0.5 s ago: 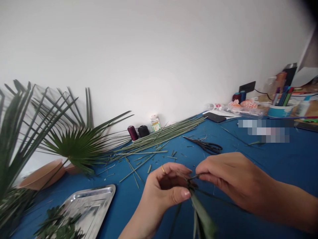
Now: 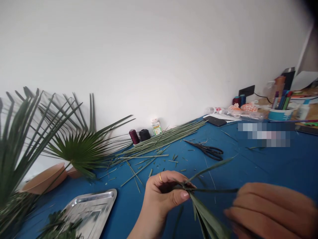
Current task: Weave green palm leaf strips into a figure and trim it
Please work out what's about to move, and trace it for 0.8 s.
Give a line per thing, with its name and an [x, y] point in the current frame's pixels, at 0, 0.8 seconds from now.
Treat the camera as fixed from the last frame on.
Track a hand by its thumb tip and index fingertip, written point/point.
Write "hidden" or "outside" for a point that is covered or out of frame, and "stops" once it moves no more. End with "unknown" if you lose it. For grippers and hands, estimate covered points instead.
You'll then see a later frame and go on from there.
woven green palm leaf figure: [194, 196] [210, 200]
left hand: [193, 194]/[187, 185] [202, 207]/[214, 200]
right hand: [227, 207]/[220, 213] [208, 186]/[212, 199]

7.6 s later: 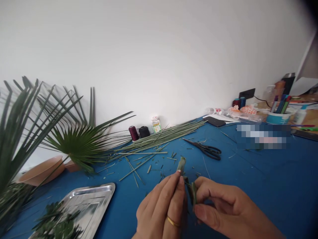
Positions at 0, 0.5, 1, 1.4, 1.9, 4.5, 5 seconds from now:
woven green palm leaf figure: [187, 186] [187, 184] [186, 184] [186, 185] [188, 183] [186, 222] [200, 206]
left hand: [179, 192]/[184, 184] [178, 202]/[185, 186] [176, 201]/[183, 184] [174, 207]/[184, 188] [179, 206]/[189, 193] [197, 222]/[199, 215] [209, 216]/[202, 202]
right hand: [192, 205]/[197, 216] [195, 198]/[205, 214] [190, 186]/[195, 200] [191, 186]/[192, 196] unknown

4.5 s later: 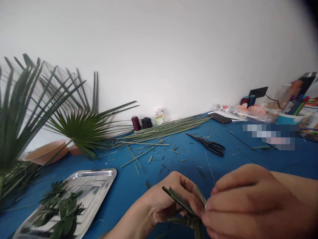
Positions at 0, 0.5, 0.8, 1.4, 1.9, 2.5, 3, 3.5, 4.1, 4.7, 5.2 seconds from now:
woven green palm leaf figure: [193, 212] [209, 198] [213, 194] [204, 192] [200, 183] [206, 185] [203, 185] [202, 182] [197, 179] [192, 174] [195, 174]
left hand: [202, 213]/[205, 206] [218, 209]/[211, 195] [216, 197]/[207, 190] [203, 185]/[204, 188] [207, 177]/[202, 171] [217, 188]/[206, 174] [211, 178]/[203, 170] [205, 172]/[202, 166] [201, 170]/[195, 165] [196, 166]/[190, 163] [201, 168]/[191, 164]
right hand: [220, 213]/[209, 229] [219, 180]/[214, 185] [235, 194]/[231, 193] [215, 184]/[205, 188] [214, 172]/[205, 179] [214, 182]/[211, 181] [216, 184]/[205, 185] [211, 174]/[205, 179] [204, 162]/[205, 169] [201, 170]/[203, 177] [204, 168]/[208, 175]

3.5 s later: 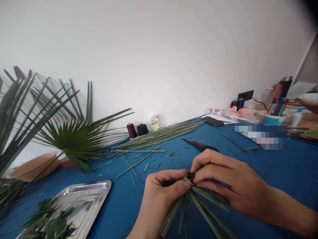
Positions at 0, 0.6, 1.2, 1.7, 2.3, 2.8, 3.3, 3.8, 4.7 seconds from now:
woven green palm leaf figure: [192, 189] [188, 186] [183, 182] [185, 181] [188, 186] [193, 187] [191, 189] [207, 204] [203, 197]
left hand: [194, 179]/[192, 173] [191, 177]/[186, 172] [186, 173]/[181, 170] [190, 175]/[182, 171] [191, 178]/[182, 171] [198, 190]/[190, 178] [193, 183]/[184, 170] [210, 216]/[208, 199] [204, 189]/[196, 188]
right hand: [201, 180]/[195, 186] [193, 168]/[194, 175] [192, 176]/[193, 183] [195, 174]/[199, 181] [207, 182]/[204, 180] [203, 180]/[203, 188] [209, 181]/[208, 188] [223, 195]/[208, 199] [215, 195]/[212, 200]

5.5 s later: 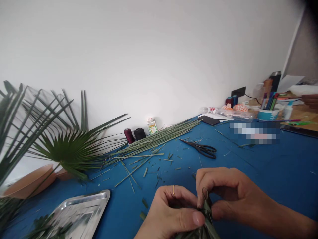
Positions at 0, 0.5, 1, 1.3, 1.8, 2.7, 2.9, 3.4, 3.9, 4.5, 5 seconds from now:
woven green palm leaf figure: [206, 212] [206, 211] [200, 204] [199, 203] [199, 205] [198, 197] [195, 194] [189, 197] [190, 190] [193, 184] [198, 196]
right hand: [209, 219]/[203, 214] [204, 210]/[203, 206] [211, 201]/[202, 208] [213, 199]/[212, 213] [206, 197]/[209, 211] [205, 184]/[205, 191] [203, 182]/[205, 192] [199, 195]/[207, 201] [207, 171]/[204, 169] [208, 176]/[209, 180] [204, 178]/[203, 182]

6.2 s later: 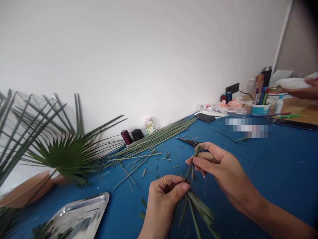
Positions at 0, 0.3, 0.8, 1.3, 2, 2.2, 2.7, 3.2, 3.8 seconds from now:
woven green palm leaf figure: [191, 193] [189, 189] [189, 193] [188, 194] [186, 192] [185, 189] [183, 188] [191, 193] [190, 189]
left hand: [191, 183]/[186, 184] [190, 182]/[183, 174] [188, 183]/[184, 180] [188, 180]/[186, 179] [184, 180]/[185, 179] [182, 179]/[179, 173] [181, 180]/[182, 177] [191, 186]/[193, 181] [188, 191]/[191, 186]
right hand: [193, 156]/[192, 152] [191, 153]/[192, 156] [191, 174]/[184, 171] [191, 175]/[184, 173] [191, 179]/[184, 183] [192, 183]/[190, 189] [203, 201]/[202, 208] [195, 169]/[194, 173] [191, 183]/[185, 166]

